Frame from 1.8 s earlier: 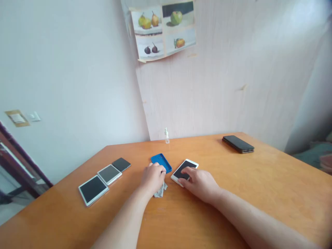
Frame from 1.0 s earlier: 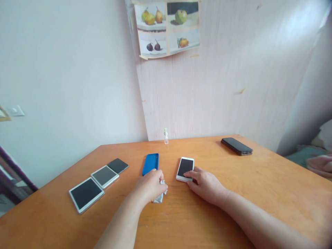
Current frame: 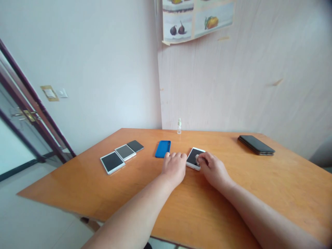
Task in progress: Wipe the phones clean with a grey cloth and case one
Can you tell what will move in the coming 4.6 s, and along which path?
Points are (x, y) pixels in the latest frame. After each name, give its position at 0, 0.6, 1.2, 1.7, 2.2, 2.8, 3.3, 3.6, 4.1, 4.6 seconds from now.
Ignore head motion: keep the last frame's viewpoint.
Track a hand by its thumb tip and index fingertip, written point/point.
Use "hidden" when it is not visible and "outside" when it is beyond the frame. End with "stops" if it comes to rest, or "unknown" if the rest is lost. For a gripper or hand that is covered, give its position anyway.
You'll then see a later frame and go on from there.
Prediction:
grey cloth: (198, 160) (206, 155) (204, 156) (204, 152) hidden hidden hidden hidden hidden hidden
left hand: (184, 161)/(184, 161) (203, 167)/(191, 158) (193, 173)/(186, 155) (189, 169)/(185, 157) (189, 169)/(186, 157) (191, 170)/(186, 159) (191, 169)/(186, 158) (190, 170)/(186, 157) (191, 170)/(184, 151) (191, 170)/(185, 152)
right hand: (199, 160)/(198, 162) (211, 151)/(208, 154) (208, 151)/(207, 154) (206, 146)/(205, 149) (206, 155)/(206, 158) (200, 162)/(198, 156) (197, 162)/(195, 157) (199, 158)/(198, 154) (199, 155)/(199, 151) (201, 157)/(202, 152)

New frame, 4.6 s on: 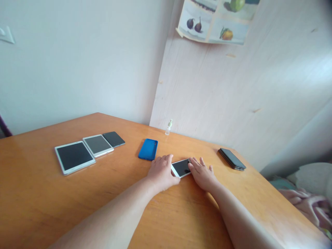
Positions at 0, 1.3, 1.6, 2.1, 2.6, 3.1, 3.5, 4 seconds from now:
left hand: (177, 178)/(173, 157) (177, 178)/(174, 164) (177, 178)/(174, 164) (176, 177)/(174, 163) stops
right hand: (189, 165)/(188, 159) (196, 173)/(189, 171) (190, 178)/(180, 176) (188, 171)/(180, 168) (187, 165)/(184, 159) (186, 167)/(185, 160) (190, 167)/(188, 162) (192, 175)/(189, 174)

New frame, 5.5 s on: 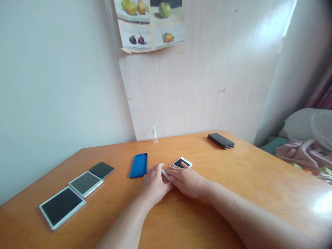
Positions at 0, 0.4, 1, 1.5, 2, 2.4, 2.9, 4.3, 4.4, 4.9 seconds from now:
left hand: (170, 181)/(164, 165) (172, 182)/(165, 166) (172, 182)/(170, 172) (171, 180)/(169, 171) (171, 171)/(172, 177) (170, 174)/(169, 178) stops
right hand: (173, 177)/(166, 175) (179, 166)/(178, 165) (181, 173)/(181, 176) (189, 159)/(188, 163) (188, 153)/(185, 155) (183, 158)/(180, 159) (188, 154)/(185, 156) (187, 153)/(185, 156) (186, 155)/(183, 157) (189, 150)/(187, 153)

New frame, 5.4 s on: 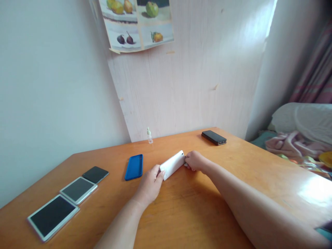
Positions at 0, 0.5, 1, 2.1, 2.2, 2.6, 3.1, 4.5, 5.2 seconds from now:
white smartphone: (173, 165) (173, 166) (173, 165) (168, 167) (168, 167) (169, 170) (170, 170) (171, 173) (174, 171)
grey cloth: (187, 164) (188, 165) (189, 165) (178, 162) (177, 162) (180, 162) hidden (174, 163) (171, 185)
left hand: (164, 171)/(163, 177) (164, 172)/(162, 178) (164, 172)/(162, 177) (172, 178)/(163, 168) (170, 179)/(164, 169) (169, 182)/(162, 177) (169, 183)/(162, 172) (168, 185)/(162, 167) (172, 184)/(165, 176)
right hand: (183, 161)/(186, 164) (187, 162)/(188, 164) (187, 162)/(189, 165) (181, 161)/(178, 163) (181, 161)/(178, 163) (183, 162)/(179, 162) (174, 177)/(170, 176) (175, 167)/(173, 162) (178, 184)/(172, 186)

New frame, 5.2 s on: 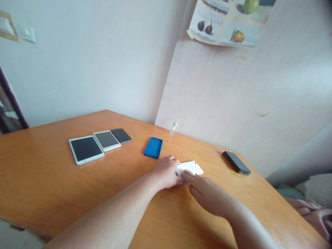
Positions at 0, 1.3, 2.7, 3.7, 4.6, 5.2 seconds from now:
grey cloth: (184, 180) (179, 170) (193, 165) (193, 170) hidden hidden
left hand: (183, 180)/(179, 169) (181, 178)/(178, 168) (179, 178)/(180, 161) (178, 176)/(179, 168) (178, 176)/(180, 168) (177, 175)/(177, 158)
right hand: (193, 183)/(184, 182) (185, 173)/(178, 170) (192, 168)/(192, 163) (194, 181)/(192, 174) (188, 179)/(184, 170) (185, 169)/(179, 165)

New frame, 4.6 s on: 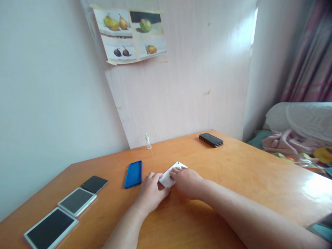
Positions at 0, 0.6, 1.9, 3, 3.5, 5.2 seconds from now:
left hand: (167, 188)/(166, 179) (167, 188)/(160, 171) (167, 187)/(161, 172) (167, 188)/(166, 179) stops
right hand: (176, 185)/(171, 178) (168, 179)/(163, 177) (169, 181)/(166, 181) (167, 187)/(171, 185) (162, 190)/(162, 187) (182, 182)/(180, 178)

